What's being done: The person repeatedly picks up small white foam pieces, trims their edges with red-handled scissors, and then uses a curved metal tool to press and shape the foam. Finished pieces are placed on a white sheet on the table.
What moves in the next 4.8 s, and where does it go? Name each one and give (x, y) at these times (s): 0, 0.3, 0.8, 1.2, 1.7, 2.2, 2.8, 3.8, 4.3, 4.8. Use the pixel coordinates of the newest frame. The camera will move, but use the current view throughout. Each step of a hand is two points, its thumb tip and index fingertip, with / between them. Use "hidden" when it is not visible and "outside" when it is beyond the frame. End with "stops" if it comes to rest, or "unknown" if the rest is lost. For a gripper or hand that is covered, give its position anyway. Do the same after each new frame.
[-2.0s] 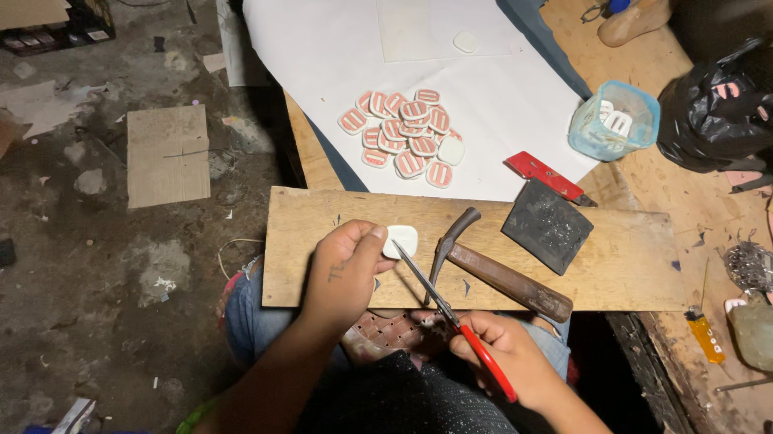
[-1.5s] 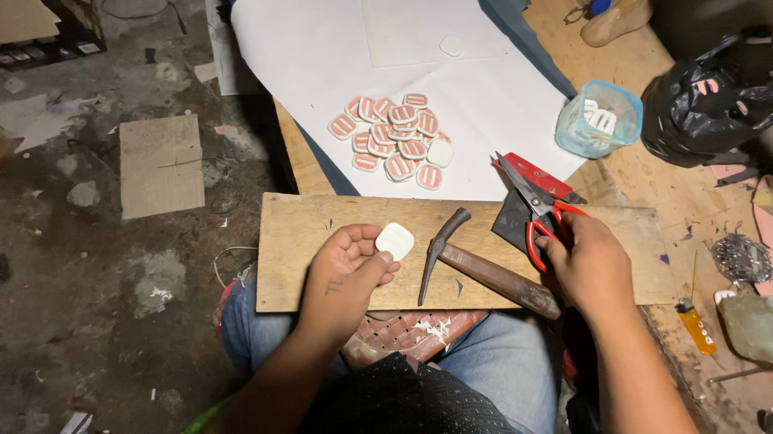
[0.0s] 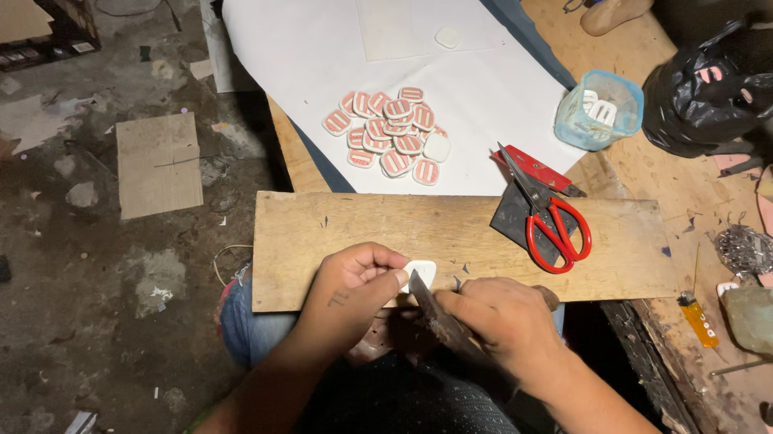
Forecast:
wooden-handled hammer with curved head: (473, 319) (478, 328) (484, 294) (499, 281) (471, 318) (490, 328) (494, 265) (458, 264) (449, 291) (460, 247)
small white foam piece: (418, 276) (420, 291) (406, 261) (432, 284) (413, 264) (425, 294) (405, 247) stops
left hand: (404, 275)/(408, 269) (402, 288)/(403, 284) (398, 273)/(400, 261) (413, 287)/(423, 275) (403, 276)/(405, 267) (404, 293)/(409, 287) (402, 270)/(404, 257) (399, 266)/(396, 248) (393, 256)/(398, 245) (398, 260)/(396, 238)
right hand: (447, 325)/(438, 297) (452, 334)/(445, 305) (443, 295)/(449, 275) (454, 293)/(458, 282) (442, 331)/(436, 303) (435, 333)/(457, 323) (489, 278)/(495, 249) (434, 278)/(433, 247) (431, 292)/(421, 250) (438, 256)/(437, 221)

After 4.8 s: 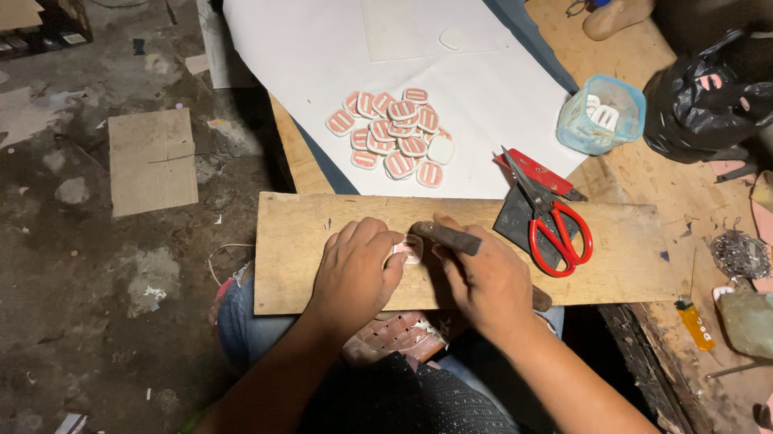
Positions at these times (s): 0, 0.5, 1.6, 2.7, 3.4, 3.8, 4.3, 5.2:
wooden-handled hammer with curved head: (461, 250) (476, 256) (478, 321) (476, 318) (469, 317) (467, 327) (472, 314) (460, 326)
small white foam piece: (408, 248) (410, 246) (424, 279) (414, 269) (416, 281) (406, 273) (405, 279) (410, 271)
left hand: (399, 262)/(398, 240) (410, 262)/(400, 243) (409, 281)/(420, 267) (401, 271)/(415, 256) (397, 284)/(413, 272) (392, 277)/(404, 258) (400, 281)/(410, 273) (395, 276)/(405, 260)
right hand: (441, 258)/(440, 223) (474, 267)/(474, 226) (446, 326)/(446, 305) (442, 325)/(442, 308) (440, 318)/(445, 299) (434, 333)/(433, 314) (434, 317)/(440, 304) (434, 331)/(437, 307)

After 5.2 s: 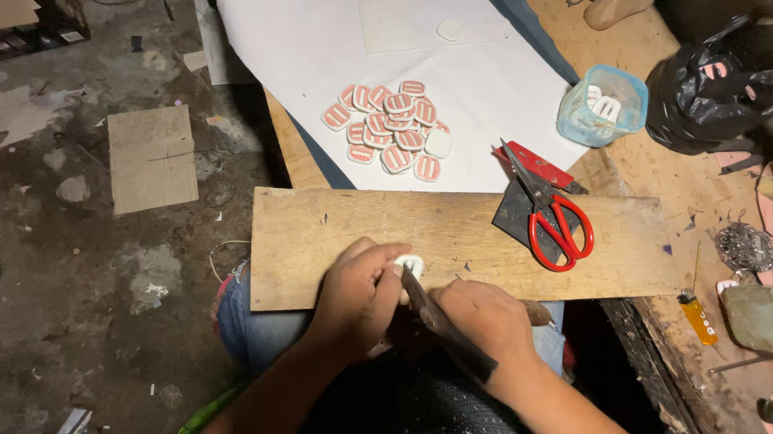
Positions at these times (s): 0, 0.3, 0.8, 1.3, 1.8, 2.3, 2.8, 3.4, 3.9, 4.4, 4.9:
wooden-handled hammer with curved head: (459, 322) (471, 273) (447, 274) (440, 268) (446, 274) (436, 245) (426, 254) (488, 271) (497, 273) stops
small white foam piece: (408, 266) (404, 253) (402, 251) (403, 251) (403, 252) (399, 256) (400, 251) (401, 244) (431, 260) (614, 98) hidden
left hand: (393, 272)/(403, 256) (390, 274)/(401, 258) (395, 272)/(395, 262) (393, 273)/(395, 266) (392, 273)/(395, 266) (393, 273)/(396, 268) (396, 276)/(393, 273) (385, 244)/(388, 245) (415, 249)/(424, 254) (408, 219)/(395, 217) (407, 218)/(396, 214)
right hand: (432, 327)/(435, 303) (469, 299)/(473, 270) (444, 287)/(431, 245) (432, 283)/(425, 244) (437, 288)/(435, 252) (423, 261)/(422, 238) (417, 270)/(412, 237) (451, 268)/(449, 239) (446, 264)/(444, 255) (633, 96)/(641, 90) (422, 176)/(440, 167)

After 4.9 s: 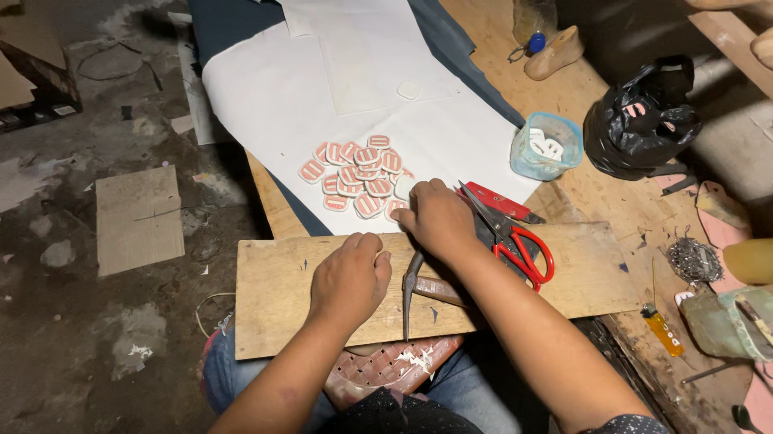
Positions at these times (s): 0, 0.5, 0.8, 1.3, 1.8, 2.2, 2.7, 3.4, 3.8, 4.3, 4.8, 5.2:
red-handled scissors: (506, 234) (506, 234) (506, 234) (504, 229) (439, 332) (435, 333) (430, 334) (430, 340) (435, 341) (436, 338) (433, 340) (421, 333)
small white foam piece: (396, 211) (399, 215) (396, 265) (386, 259) (372, 252) (372, 252) (375, 254) (366, 250) (372, 262) (374, 266) (366, 258) (369, 262)
left hand: (385, 256)/(374, 253) (374, 240)/(372, 223) (392, 265)/(394, 234) (379, 261)/(379, 244) (367, 255)/(365, 241) (370, 255)/(365, 242) (372, 257)/(369, 246) (364, 255)/(361, 241) (361, 255)/(369, 242) (362, 257)/(373, 249) (367, 263)/(368, 247) (367, 267)/(369, 256)
right hand: (397, 216)/(413, 206) (400, 220)/(407, 213) (440, 263)/(436, 248) (519, 260)/(533, 235) (443, 352)/(426, 344) (438, 352)/(421, 346) (432, 354)/(421, 350) (430, 360)/(419, 355) (442, 356)/(420, 357) (439, 359)/(429, 358) (433, 363)/(425, 353) (426, 367)/(431, 340)

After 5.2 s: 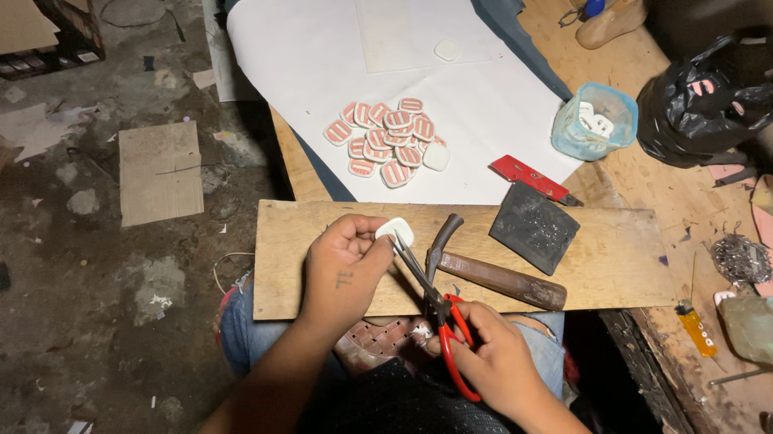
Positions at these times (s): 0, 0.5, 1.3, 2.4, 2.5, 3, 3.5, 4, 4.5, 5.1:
red-handled scissors: (440, 310) (443, 317) (442, 318) (450, 319) (448, 317) (447, 318) (452, 322) (451, 322) (450, 324) (440, 313)
right hand: (441, 344)/(447, 318) (446, 338)/(428, 335) (442, 342)/(431, 338) (453, 335)/(434, 335) (452, 335)/(434, 336) (447, 336)/(433, 341) (453, 340)/(438, 339) (450, 343)/(443, 339) (447, 347)/(435, 335) (446, 341)/(445, 326)

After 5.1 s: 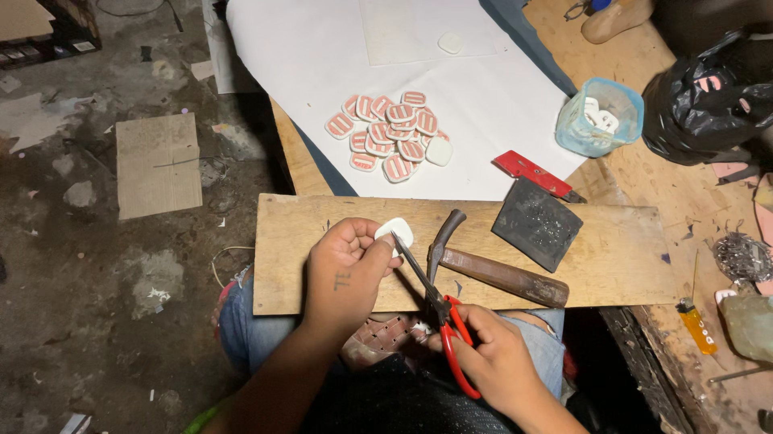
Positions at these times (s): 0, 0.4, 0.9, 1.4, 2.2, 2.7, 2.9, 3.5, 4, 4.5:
red-handled scissors: (441, 310) (443, 311) (442, 307) (440, 306) (507, 270) (550, 212) stops
wooden-handled hammer with curved head: (487, 270) (487, 270) (487, 270) (487, 270) (487, 270) (487, 270) (484, 270) (481, 309) (489, 318) (481, 312)
small white foam piece: (394, 236) (394, 237) (394, 229) (397, 236) (384, 239) (399, 243) (400, 243) (419, 248) (428, 278) (423, 275)
left hand: (388, 239)/(388, 233) (390, 241)/(390, 236) (378, 230)/(386, 226) (376, 229)/(388, 235) (370, 234)/(374, 216) (386, 246)/(389, 231) (385, 246)/(387, 239) (407, 257)/(409, 254) (413, 275)/(418, 276) (409, 276)/(410, 275)
right hand: (446, 337)/(445, 322) (447, 340)/(448, 323) (441, 341)/(453, 316) (447, 341)/(453, 318) (511, 300)/(533, 278) (502, 264)/(516, 237) (469, 283)/(485, 254) (452, 314)/(441, 286) (455, 325)/(452, 304) (447, 324)/(455, 311)

